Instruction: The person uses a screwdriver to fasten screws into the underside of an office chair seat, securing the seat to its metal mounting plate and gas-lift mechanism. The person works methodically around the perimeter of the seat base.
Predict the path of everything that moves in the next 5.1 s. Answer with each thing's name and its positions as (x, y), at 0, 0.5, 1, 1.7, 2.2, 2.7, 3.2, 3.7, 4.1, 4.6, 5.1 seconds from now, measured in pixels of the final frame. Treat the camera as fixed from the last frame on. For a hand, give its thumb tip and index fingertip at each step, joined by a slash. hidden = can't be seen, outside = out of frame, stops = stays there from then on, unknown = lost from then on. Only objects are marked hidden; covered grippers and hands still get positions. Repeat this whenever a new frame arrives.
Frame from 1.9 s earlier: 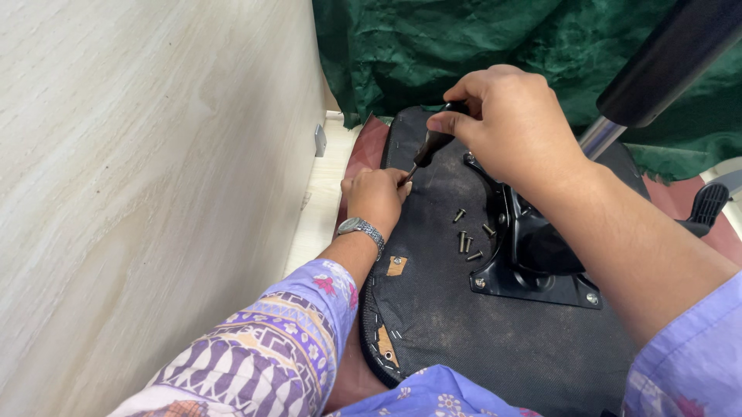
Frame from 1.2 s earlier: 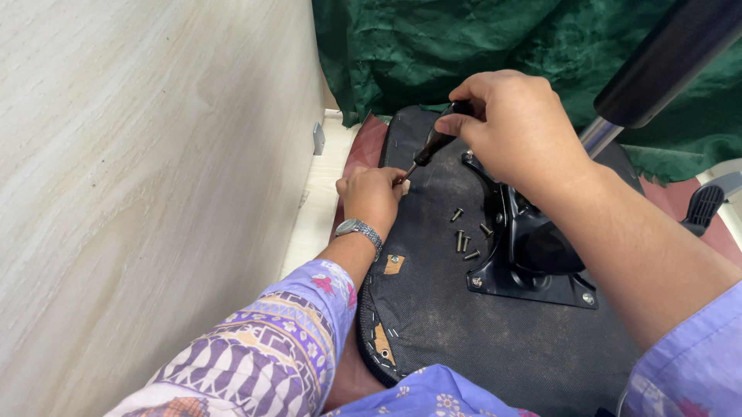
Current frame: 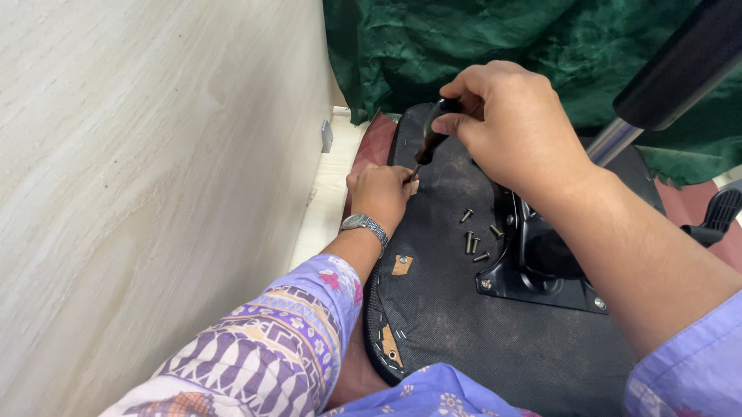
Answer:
right hand: (439, 121)/(448, 94) (456, 134)/(441, 101) (448, 121)/(459, 92) (436, 120)/(467, 98) (452, 133)/(441, 109) (453, 136)/(447, 108) (448, 132)/(450, 109) (443, 131)/(453, 111) (444, 129)/(451, 108) (442, 134)/(442, 104) (434, 132)/(445, 105)

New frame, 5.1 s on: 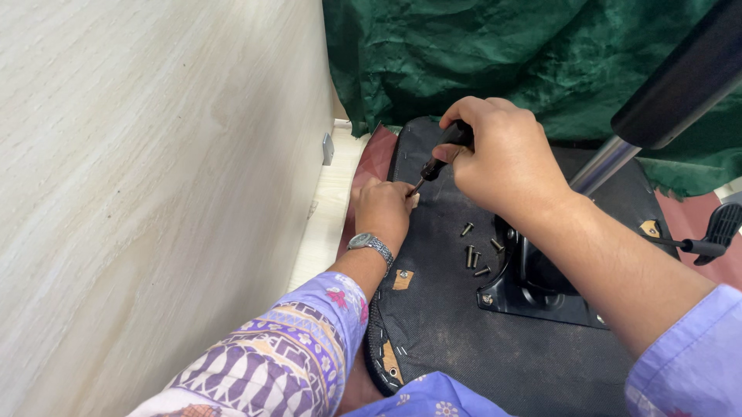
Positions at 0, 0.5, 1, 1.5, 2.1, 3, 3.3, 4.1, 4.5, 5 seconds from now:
black-handled screwdriver: (443, 155) (444, 154) (508, 175) (572, 216) (585, 241) (575, 299) (540, 314) (486, 321) (492, 342) (493, 353)
small metal screw: (470, 256) (470, 256) (470, 256) (470, 256) (465, 253) (428, 347) (412, 387) (410, 383) (409, 384) (409, 390)
small metal screw: (481, 272) (481, 272) (481, 272) (481, 272) (494, 287) (479, 368) (463, 369) stops
left hand: (418, 196)/(412, 193) (416, 194)/(413, 192) (403, 202)/(409, 197) (456, 234)/(450, 223) (467, 255)/(460, 249) (419, 340)/(421, 334) (402, 367)/(402, 359) (410, 375)/(404, 364) stops
right hand: (440, 152)/(450, 126) (439, 146)/(459, 124) (518, 164)/(535, 138) (583, 206)/(612, 166) (602, 227)/(627, 193) (591, 283)/(590, 240) (558, 297)/(551, 255) (494, 305)/(497, 257) (496, 323)/(496, 272) (501, 337)/(498, 290)

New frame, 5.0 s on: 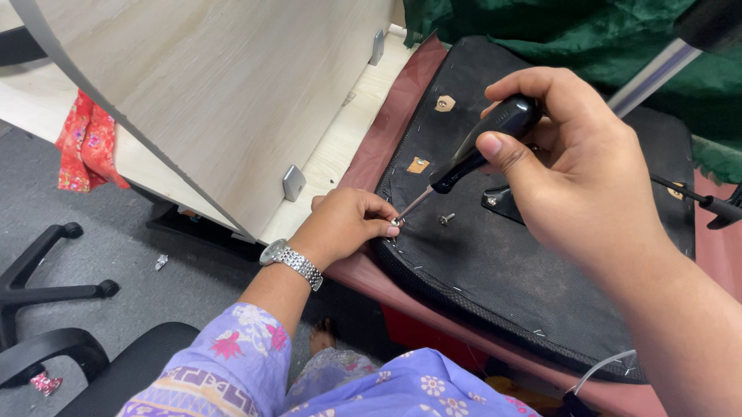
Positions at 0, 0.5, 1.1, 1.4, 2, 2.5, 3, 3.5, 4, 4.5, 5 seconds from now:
black-handled screwdriver: (473, 154) (443, 152) (414, 142) (410, 142) (414, 148) (421, 155) (436, 152) (433, 154) (431, 151) (439, 150) (424, 145)
left hand: (397, 233)/(395, 224) (407, 229)/(407, 221) (403, 229)/(401, 226) (400, 225)/(400, 223) (396, 226)/(403, 219) (399, 231)/(405, 223) (398, 228)/(401, 224) (402, 230)/(400, 219) (400, 228)/(400, 226) (403, 229)/(405, 219) (407, 228)/(412, 226)
right hand: (484, 137)/(492, 96) (417, 148)/(455, 91) (439, 133)/(394, 80) (389, 136)/(417, 95) (389, 160)/(389, 120) (378, 157)/(411, 119) (395, 146)/(413, 109) (398, 146)/(446, 122) (394, 162)/(416, 129) (398, 130)/(446, 113) (422, 145)/(415, 89)

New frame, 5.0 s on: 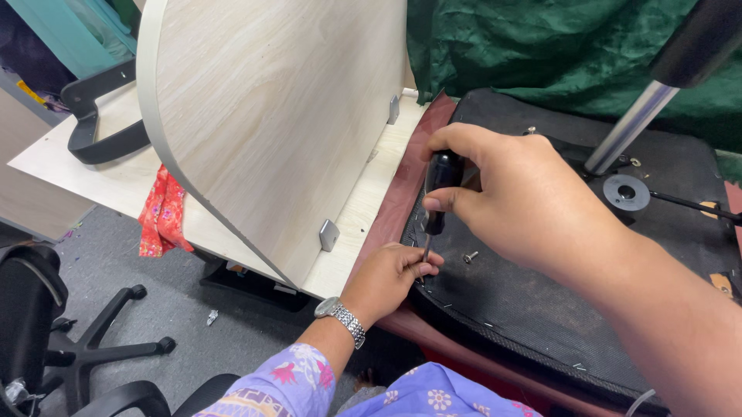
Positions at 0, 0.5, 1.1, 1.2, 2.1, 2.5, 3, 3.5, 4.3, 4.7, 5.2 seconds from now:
black-handled screwdriver: (439, 195) (449, 206) (449, 196) (446, 202) (445, 211) (456, 206) (429, 207) (451, 208) (453, 210) (431, 212) (452, 209)
left hand: (434, 266)/(439, 263) (432, 266)/(439, 262) (436, 273)/(442, 269) (437, 276)/(443, 272) (439, 277)/(450, 276) (443, 277)/(450, 272) (441, 272)/(446, 266) stops
right hand: (438, 195)/(428, 151) (431, 212)/(406, 165) (422, 202)/(405, 137) (424, 208)/(405, 171) (431, 223)/(423, 206) (428, 202)/(454, 181) (454, 214)/(421, 172) (430, 216)/(471, 192) (422, 214)/(456, 195) (429, 241)/(396, 205) (423, 215)/(452, 194)

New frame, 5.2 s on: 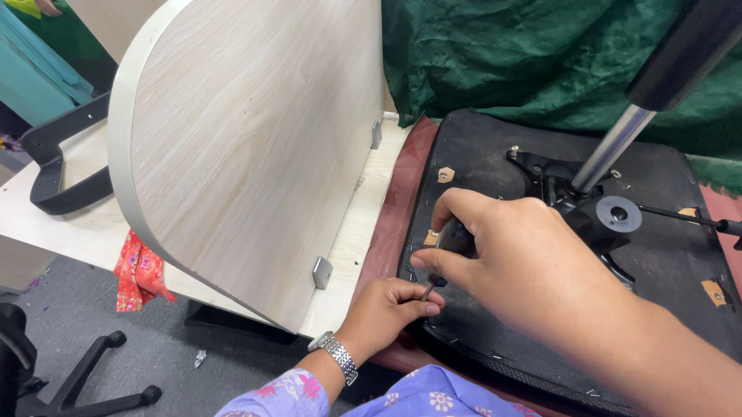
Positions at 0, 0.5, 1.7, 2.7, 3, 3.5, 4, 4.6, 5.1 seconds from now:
black-handled screwdriver: (448, 253) (440, 251) (441, 240) (441, 243) (431, 242) (440, 245) (453, 246) (435, 255) (441, 248)
right hand: (419, 261)/(447, 236) (430, 263)/(431, 228) (428, 253)/(417, 185) (437, 252)/(435, 210) (436, 238)/(413, 179) (427, 252)/(439, 220) (456, 242)/(466, 208) (423, 269)/(436, 227) (430, 251)/(443, 216)

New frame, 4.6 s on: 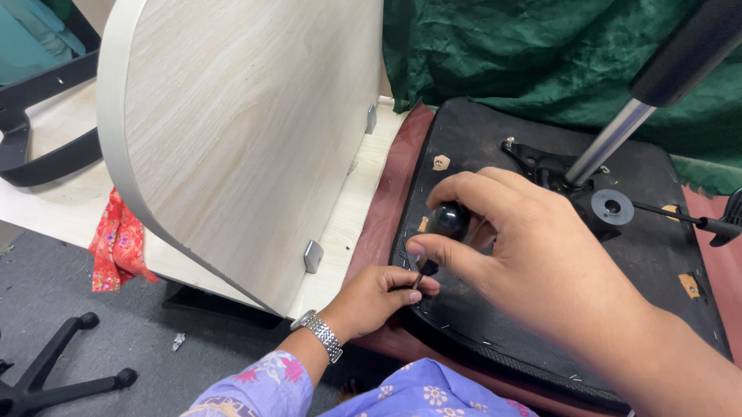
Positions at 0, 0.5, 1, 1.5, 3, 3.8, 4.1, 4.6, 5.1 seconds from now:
left hand: (419, 297)/(434, 289) (420, 294)/(431, 279) (421, 295)/(435, 285) (420, 295)/(436, 283) (421, 298)/(425, 286) (421, 294)/(429, 287) (423, 295)/(431, 285) (418, 295)/(425, 288) (417, 300)/(411, 284)
right hand: (426, 252)/(440, 211) (434, 234)/(448, 200) (423, 244)/(417, 197) (428, 233)/(402, 188) (422, 240)/(435, 211) (422, 229)/(446, 188) (439, 229)/(426, 194) (448, 237)/(409, 194) (431, 237)/(465, 199)

